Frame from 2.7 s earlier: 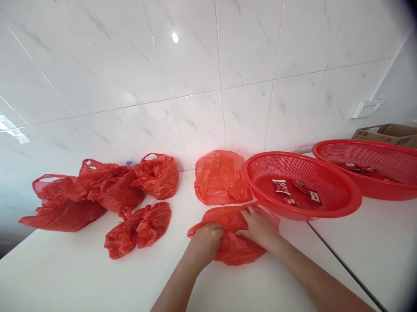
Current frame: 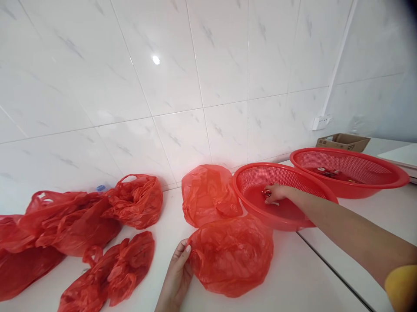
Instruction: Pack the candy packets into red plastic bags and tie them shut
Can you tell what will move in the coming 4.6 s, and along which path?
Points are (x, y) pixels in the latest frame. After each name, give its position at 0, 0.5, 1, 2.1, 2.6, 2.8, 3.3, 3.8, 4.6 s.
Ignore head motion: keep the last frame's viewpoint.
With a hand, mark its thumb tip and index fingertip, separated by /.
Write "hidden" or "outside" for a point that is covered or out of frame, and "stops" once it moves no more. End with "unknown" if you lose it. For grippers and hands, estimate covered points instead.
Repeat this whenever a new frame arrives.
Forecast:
red plastic bag: (231, 256) (231, 255) (227, 266) (228, 257) (238, 247) (233, 254) (224, 253) (222, 245) (229, 276)
red and white candy packets: hidden (271, 200) (225, 248) (224, 251) (224, 239) (217, 247) (219, 247) hidden hidden
left hand: (192, 247)/(191, 243) (192, 246)/(192, 243) (191, 248)/(192, 244) (201, 252)/(196, 243) (187, 216)/(182, 209) (173, 234)/(177, 228) (209, 280)/(202, 240) (190, 235)/(194, 225) (207, 239)/(210, 241)

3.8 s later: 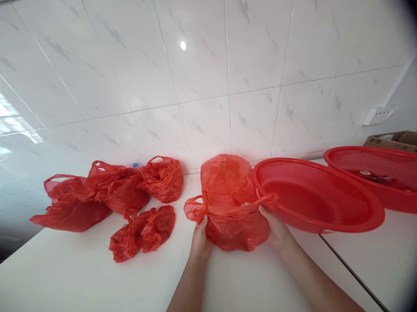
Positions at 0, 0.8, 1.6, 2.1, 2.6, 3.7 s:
red plastic bag: (236, 226) (240, 252) (243, 254) (244, 253) (245, 252) (247, 246)
left hand: (207, 213)/(210, 205) (221, 219)/(224, 221) (232, 223)/(235, 215) (229, 222)/(233, 217) (227, 221)/(232, 216) (231, 231)/(233, 216)
right hand: (259, 203)/(249, 203) (239, 223)/(230, 219) (236, 224)/(229, 220) (237, 230)/(231, 219) (246, 215)/(233, 217) (247, 214)/(244, 213)

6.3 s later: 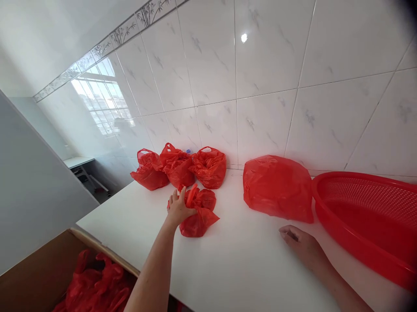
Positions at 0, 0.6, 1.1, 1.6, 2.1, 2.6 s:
red plastic bag: (197, 220) (167, 231) hidden hidden hidden hidden
red plastic bag: (278, 187) (278, 187) (278, 187) (278, 187) (278, 187) (270, 193)
small tied red bag: (205, 199) (173, 208) hidden hidden hidden hidden
left hand: (196, 211)/(185, 189) (162, 219)/(166, 214) unknown
right hand: (284, 234)/(281, 235) (285, 233)/(282, 234) (284, 232)/(281, 235) (285, 231)/(282, 235) (293, 225)/(295, 207) (307, 220)/(304, 229)

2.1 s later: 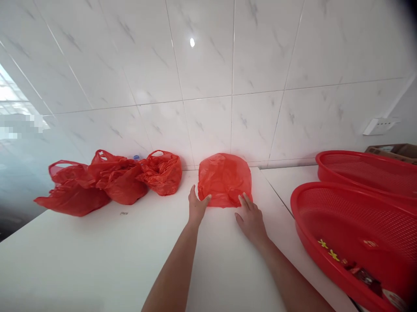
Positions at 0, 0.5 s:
red plastic bag: (224, 180) (219, 189)
left hand: (210, 195)/(197, 186) (190, 203)/(192, 205)
right hand: (239, 213)/(239, 197) (247, 206)/(246, 214)

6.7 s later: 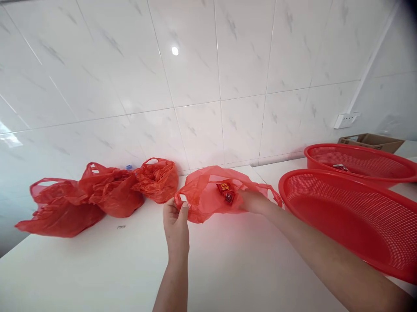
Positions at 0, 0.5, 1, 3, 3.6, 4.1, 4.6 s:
red plastic bag: (218, 193) (223, 203) (226, 209) (228, 229) (227, 228) (229, 196) (242, 225)
red and yellow candy packets: hidden (230, 204) (238, 212) (238, 209) (239, 211) hidden hidden
left hand: (187, 202)/(181, 197) (239, 233)/(242, 217) (215, 217)/(213, 196) (212, 249)/(197, 214) (209, 276)/(191, 235) (196, 218)/(198, 211) (174, 196)/(171, 188)

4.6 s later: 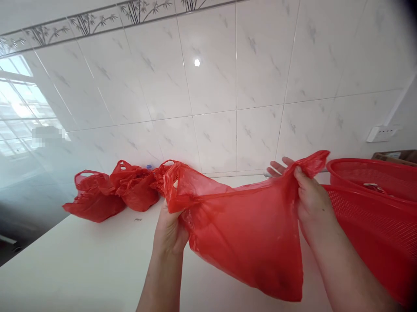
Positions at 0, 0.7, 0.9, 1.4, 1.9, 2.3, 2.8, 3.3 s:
red plastic bag: (248, 232) (246, 248) (246, 246) (247, 243) (249, 244) (245, 240) (239, 241) (242, 236)
left hand: (188, 196)/(186, 189) (235, 206)/(237, 200) (233, 210)/(222, 181) (226, 203)/(225, 207) (233, 210)/(229, 212) (219, 233)/(218, 238) (207, 269)/(197, 217) (246, 257)/(238, 234)
right hand: (295, 166)/(286, 161) (223, 207)/(219, 201) (232, 196)/(230, 198) (243, 197)/(243, 206) (245, 204)/(234, 193) (253, 200)/(248, 196) (266, 240)/(262, 212) (236, 242)/(244, 246)

